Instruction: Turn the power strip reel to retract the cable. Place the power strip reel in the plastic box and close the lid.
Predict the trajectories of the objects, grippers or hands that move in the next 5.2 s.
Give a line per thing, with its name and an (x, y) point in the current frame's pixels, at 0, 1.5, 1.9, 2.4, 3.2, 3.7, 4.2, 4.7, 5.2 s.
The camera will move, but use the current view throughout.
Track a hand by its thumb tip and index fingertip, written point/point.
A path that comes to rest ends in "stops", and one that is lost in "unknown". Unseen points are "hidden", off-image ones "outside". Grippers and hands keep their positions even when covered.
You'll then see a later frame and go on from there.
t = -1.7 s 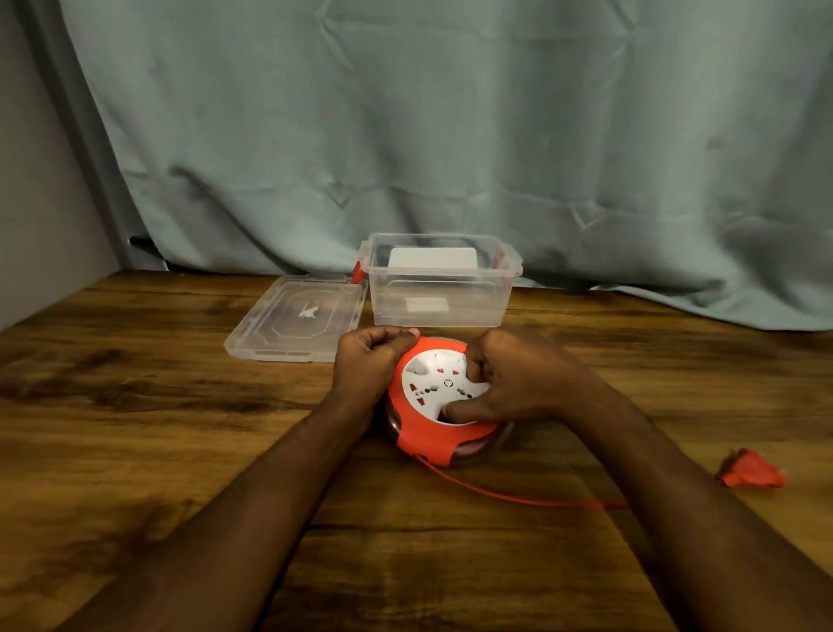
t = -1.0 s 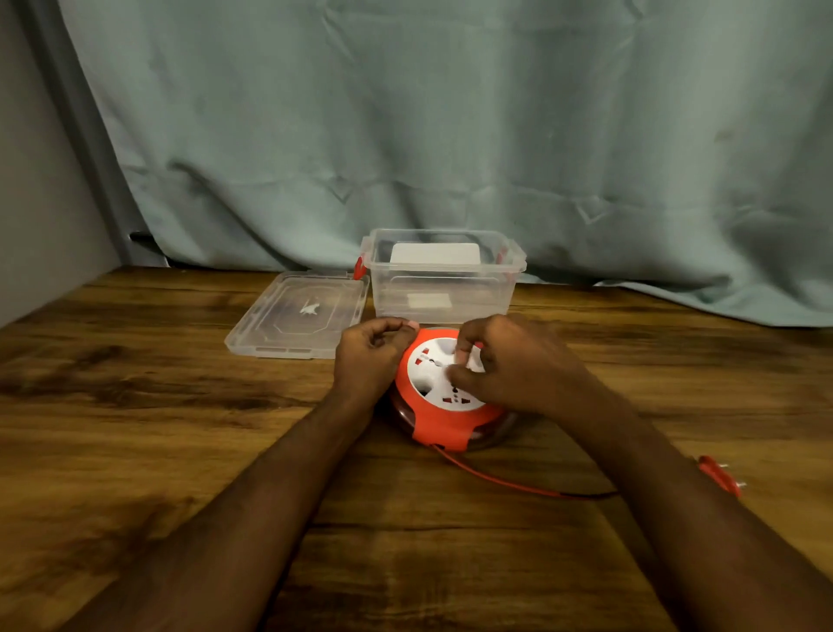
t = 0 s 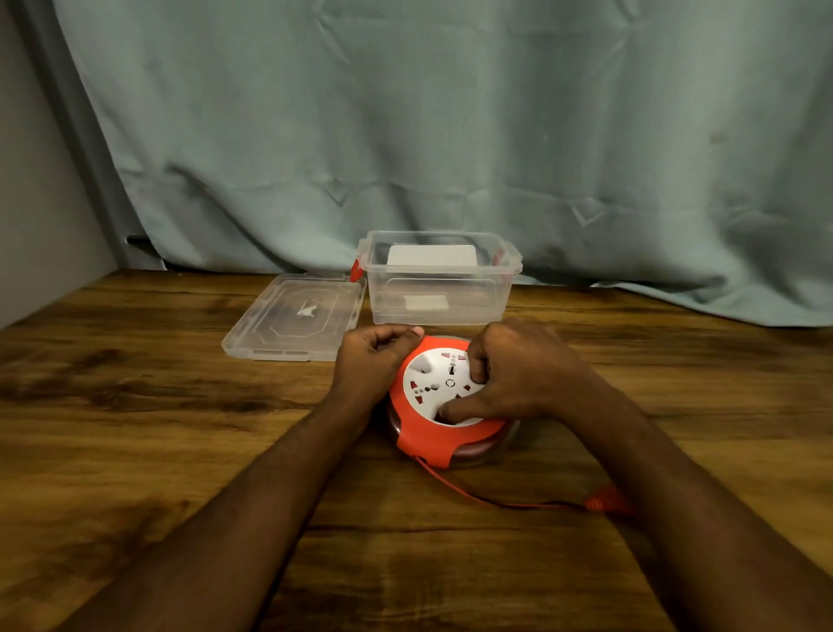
red and white power strip reel: (450, 395) (453, 405) (451, 396) (453, 396) (457, 448) (457, 448) (457, 448) (455, 456) (499, 233)
clear plastic box with red latches: (439, 278) (439, 278) (439, 278) (439, 278) (439, 278) (441, 283) (441, 330) (443, 328) (444, 337)
left hand: (415, 333)/(420, 331) (423, 339)/(429, 341) (413, 334)/(418, 334) (415, 332)/(418, 335) (438, 353)/(433, 365) (375, 280)/(381, 265) (377, 328)/(365, 315) (381, 338)/(357, 309) (380, 342)/(358, 301)
right hand: (440, 414)/(484, 379) (466, 421)/(460, 369) (429, 403)/(488, 375) (411, 379)/(460, 345) (490, 304)/(506, 295) (505, 267)/(513, 263) (562, 327)/(572, 346) (467, 421)/(483, 428) (539, 200)/(570, 199)

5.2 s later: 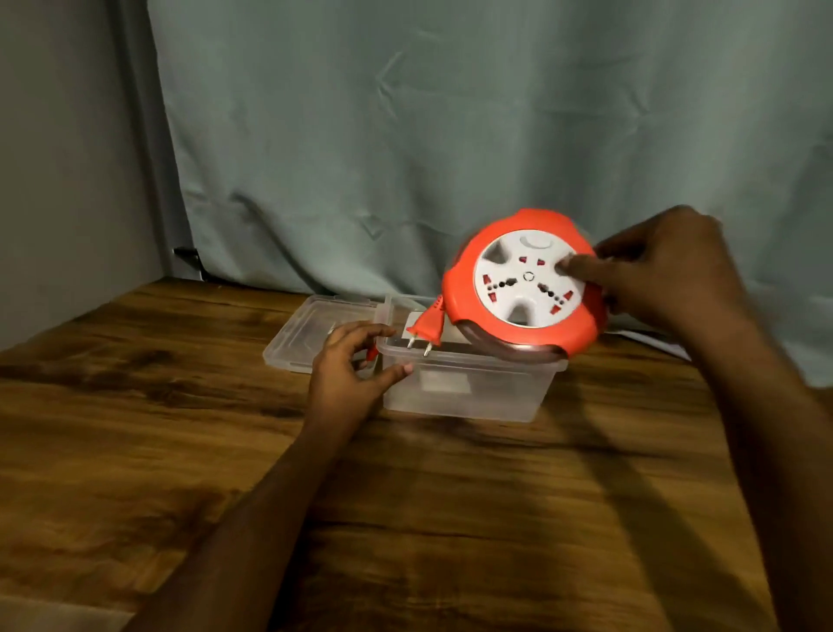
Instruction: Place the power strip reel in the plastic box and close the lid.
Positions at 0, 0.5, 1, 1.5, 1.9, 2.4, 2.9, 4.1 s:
red and white power strip reel: (526, 284) (466, 339) (468, 356) (459, 361) stops
clear plastic lid: (325, 332) (325, 332) (325, 332) (324, 331) (336, 233) (454, 306) (451, 327) (452, 328)
left hand: (411, 365)/(394, 328) (412, 364)/(392, 327) (402, 368)/(372, 305) (348, 371)/(356, 362) (306, 198)/(310, 185) (362, 283)/(374, 282) (402, 301)/(378, 293) (398, 305)/(372, 314)
right hand: (562, 262)/(586, 261) (483, 313)/(524, 308) (507, 321)/(507, 344) (479, 364)/(477, 358) (469, 358)/(466, 351) (536, 342)/(572, 313) (532, 342)/(542, 329) (515, 325)/(515, 350)

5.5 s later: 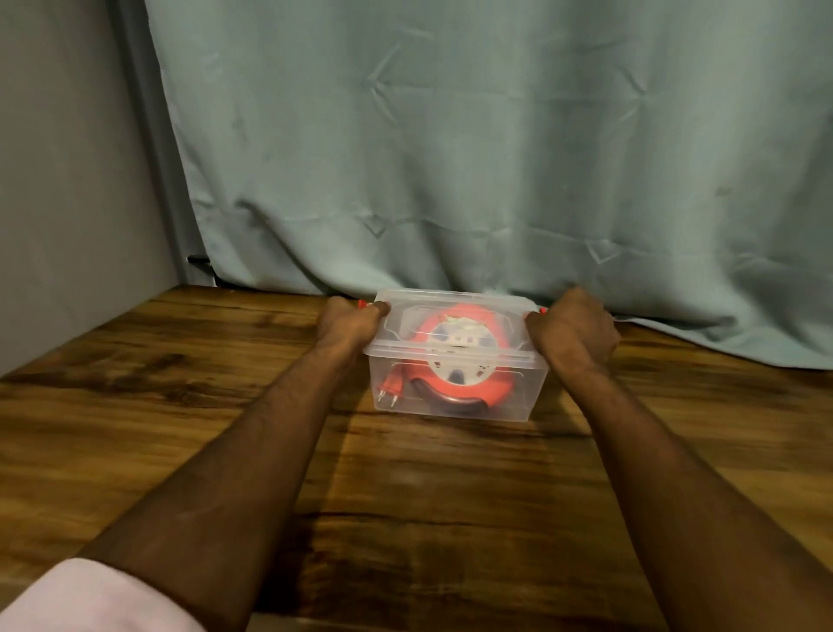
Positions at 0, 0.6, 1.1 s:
clear plastic box with red latches: (457, 362) (457, 364) (454, 329)
clear plastic lid: (457, 326) (458, 326) (454, 298)
left hand: (389, 304)/(372, 313) (381, 287)/(367, 299) (412, 296)/(399, 296)
right hand: (536, 315)/(557, 315) (542, 304)/(551, 311) (483, 299)/(488, 310)

